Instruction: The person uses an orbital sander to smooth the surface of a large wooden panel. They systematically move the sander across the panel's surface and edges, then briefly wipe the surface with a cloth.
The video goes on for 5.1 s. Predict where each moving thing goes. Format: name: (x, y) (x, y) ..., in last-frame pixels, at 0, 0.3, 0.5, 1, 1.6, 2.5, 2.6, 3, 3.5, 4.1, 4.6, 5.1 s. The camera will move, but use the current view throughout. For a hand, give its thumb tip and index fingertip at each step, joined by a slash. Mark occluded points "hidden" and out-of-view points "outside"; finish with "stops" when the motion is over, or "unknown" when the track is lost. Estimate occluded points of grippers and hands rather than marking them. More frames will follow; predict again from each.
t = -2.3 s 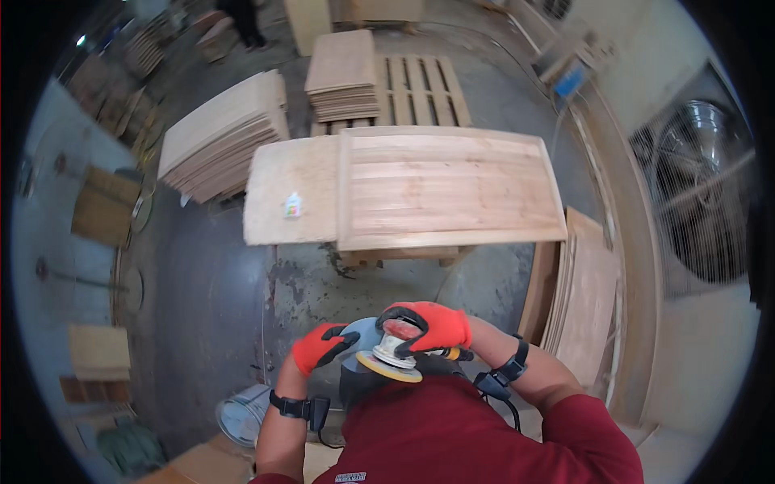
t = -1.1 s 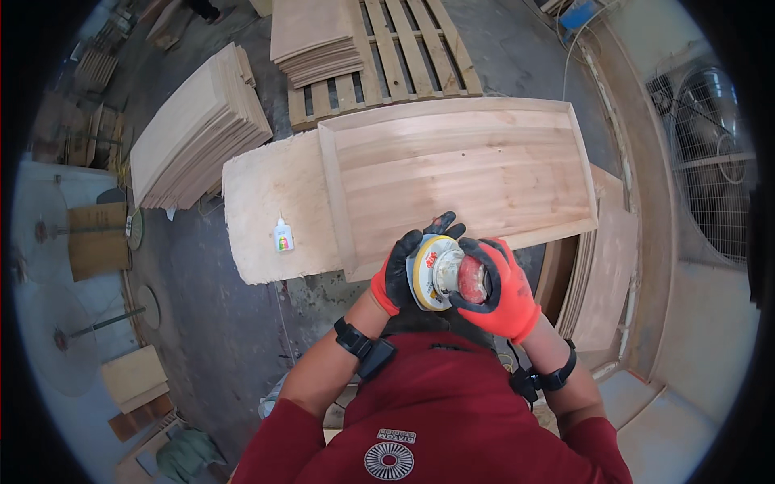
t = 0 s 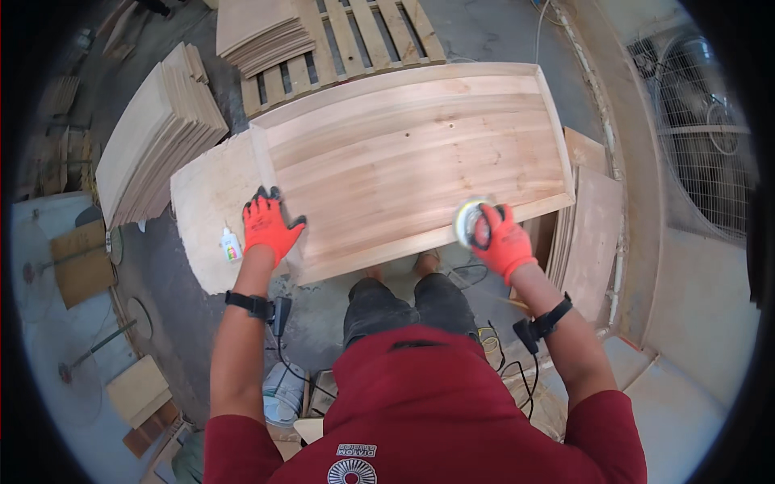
orbital sander with yellow pad: (477, 226) (374, 251) (387, 250) (499, 217) (575, 191) (546, 196) (552, 192) (559, 146) (532, 65) (546, 89) (463, 70) (507, 69)
left hand: (302, 222)/(271, 193) (305, 220)/(277, 188) (305, 221)/(278, 187) (305, 223)/(275, 190) (317, 248)/(273, 206) (312, 253)/(269, 210) (314, 254)/(270, 210) (323, 259)/(275, 216) (327, 262)/(279, 223) (327, 262)/(279, 223) (327, 259)/(279, 218) (333, 260)/(279, 217)
right hand: (477, 244)/(484, 207) (379, 271)/(362, 245) (391, 270)/(376, 239) (497, 232)/(513, 197) (569, 198)/(588, 178) (543, 213)/(556, 180) (549, 207)/(563, 177) (556, 156)/(570, 130) (532, 69)/(542, 48) (544, 92)/(555, 72) (470, 75)/(475, 54) (501, 69)/(518, 51)

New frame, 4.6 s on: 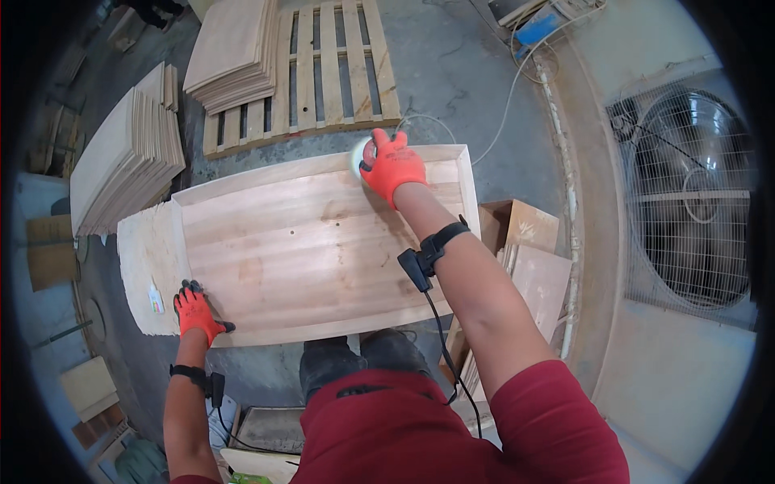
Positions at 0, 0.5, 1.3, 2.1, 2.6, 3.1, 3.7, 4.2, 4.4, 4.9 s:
orbital sander with yellow pad: (369, 157) (425, 153) (398, 156) (255, 170) (184, 193) (369, 151) (451, 166) (318, 199) (354, 188) (388, 205)
left hand: (231, 330)/(194, 286) (236, 330)/(195, 285) (241, 327)/(200, 282) (246, 324)/(208, 282) (247, 322)/(212, 284) (241, 326)/(200, 284) stops
right hand: (375, 164)/(387, 138) (416, 153)/(443, 130) (384, 155)/(410, 131) (250, 174)/(263, 146) (182, 196)/(188, 172) (364, 154)/(388, 134) (441, 167)/(468, 149) (321, 207)/(332, 172) (341, 198)/(360, 164) (385, 213)/(407, 177)

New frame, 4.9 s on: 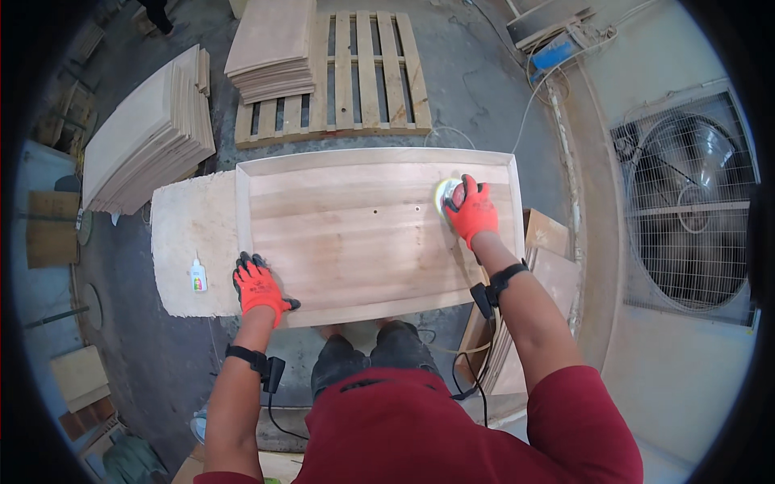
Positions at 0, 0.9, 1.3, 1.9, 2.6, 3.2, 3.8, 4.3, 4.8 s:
orbital sander with yellow pad: (454, 197) (466, 229) (435, 229) (420, 210) (495, 216) (506, 214) (486, 247) (484, 251) (454, 233)
right hand: (452, 203)/(471, 174) (457, 241)/(478, 211) (429, 244)/(443, 212) (419, 224)/(434, 189) (488, 222)/(509, 199) (499, 220)/(522, 198) (480, 258)/(502, 228) (479, 260)/(502, 233) (455, 246)/(471, 213)

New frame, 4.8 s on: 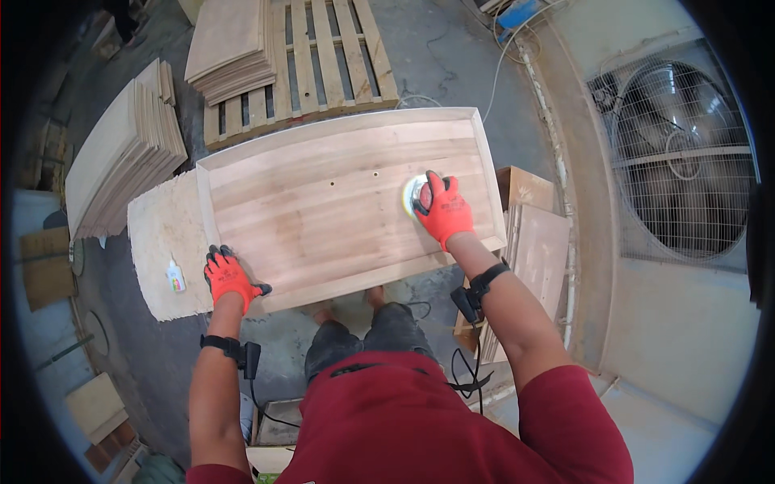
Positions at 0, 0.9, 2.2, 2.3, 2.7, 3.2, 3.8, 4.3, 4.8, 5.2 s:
orbital sander with yellow pad: (421, 196) (505, 227) (443, 125) (415, 124) (278, 167) (303, 165) (289, 210) (311, 201) (264, 276) (295, 269)
left hand: (266, 290)/(222, 248) (265, 289)/(221, 246) (273, 304)/(230, 263) (274, 304)/(231, 263) (280, 296)/(240, 257) (252, 329)/(242, 315) (249, 305)/(250, 310) (250, 302)/(250, 306) (251, 300)/(256, 305) (235, 293)/(256, 296)
right hand: (424, 209)/(437, 173) (494, 232)/(515, 215) (439, 126)/(460, 104) (409, 128)/(429, 102) (277, 177)/(281, 141) (298, 177)/(311, 138) (291, 218)/(294, 180) (309, 215)/(315, 176) (274, 289)/(259, 258) (302, 288)/(292, 252)

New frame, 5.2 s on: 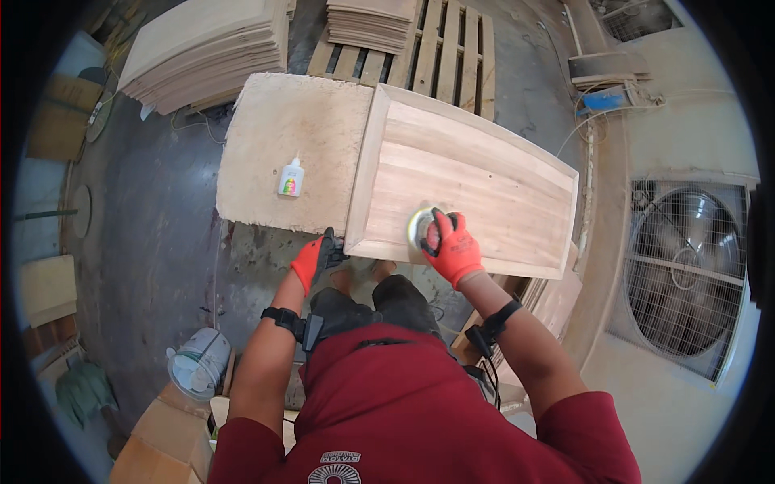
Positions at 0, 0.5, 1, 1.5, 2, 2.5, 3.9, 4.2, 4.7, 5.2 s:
orbital sander with yellow pad: (427, 230) (355, 238) (365, 188) (378, 105) (401, 116) (463, 115) (510, 265) (400, 245) (418, 237) (550, 258)
left hand: (328, 228)/(343, 241) (317, 224)/(339, 240) (319, 231)/(338, 244) (344, 251)/(347, 255) (341, 251)/(344, 255) (325, 251)/(325, 250) (315, 229)/(309, 229) (309, 255)/(316, 257) (311, 240)/(316, 247) (316, 227)/(298, 232)
right hand: (424, 250)/(433, 214) (361, 258)/(348, 228) (372, 203)/(363, 168) (376, 116)/(383, 86) (401, 121)/(409, 96) (461, 120)/(476, 104) (507, 274)/(527, 252) (395, 265)/(398, 229) (414, 255)/(420, 221) (546, 261)/(564, 251)

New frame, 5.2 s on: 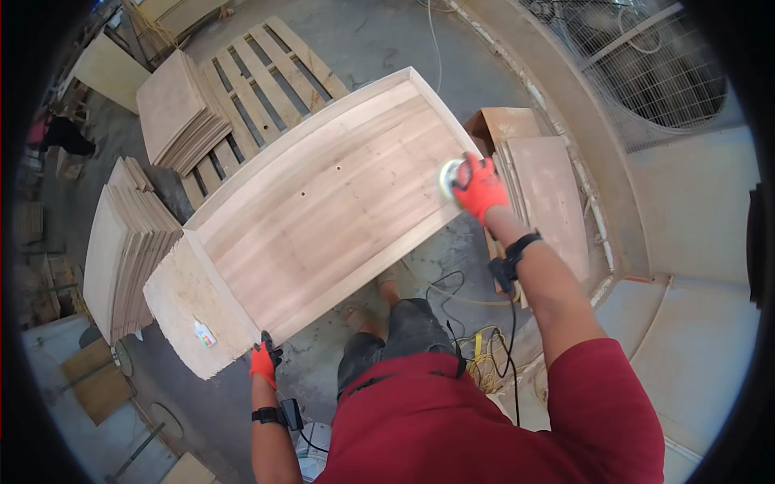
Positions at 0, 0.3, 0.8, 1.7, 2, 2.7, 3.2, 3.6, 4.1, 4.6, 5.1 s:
orbital sander with yellow pad: (458, 178) (453, 166) (321, 262) (300, 246) (300, 250) (284, 194) (382, 124) (357, 100) (358, 99) (421, 86) (412, 84)
left hand: (262, 331)/(265, 338) (263, 341)/(260, 345) (275, 340)/(277, 341) (282, 338)/(285, 339) (284, 338)/(287, 339) (284, 339)/(286, 341) (281, 343)/(282, 339) (278, 347)/(275, 346) (269, 344)/(269, 347) stops
right hand: (456, 186)/(468, 156) (452, 176)/(462, 145) (337, 282)/(313, 256) (310, 258)/(295, 226) (305, 256)/(293, 226) (289, 201)/(287, 170) (372, 128)/(388, 99) (348, 103)/(360, 81) (360, 93)/(366, 77) (412, 87)/(427, 67) (408, 86)/(422, 66)

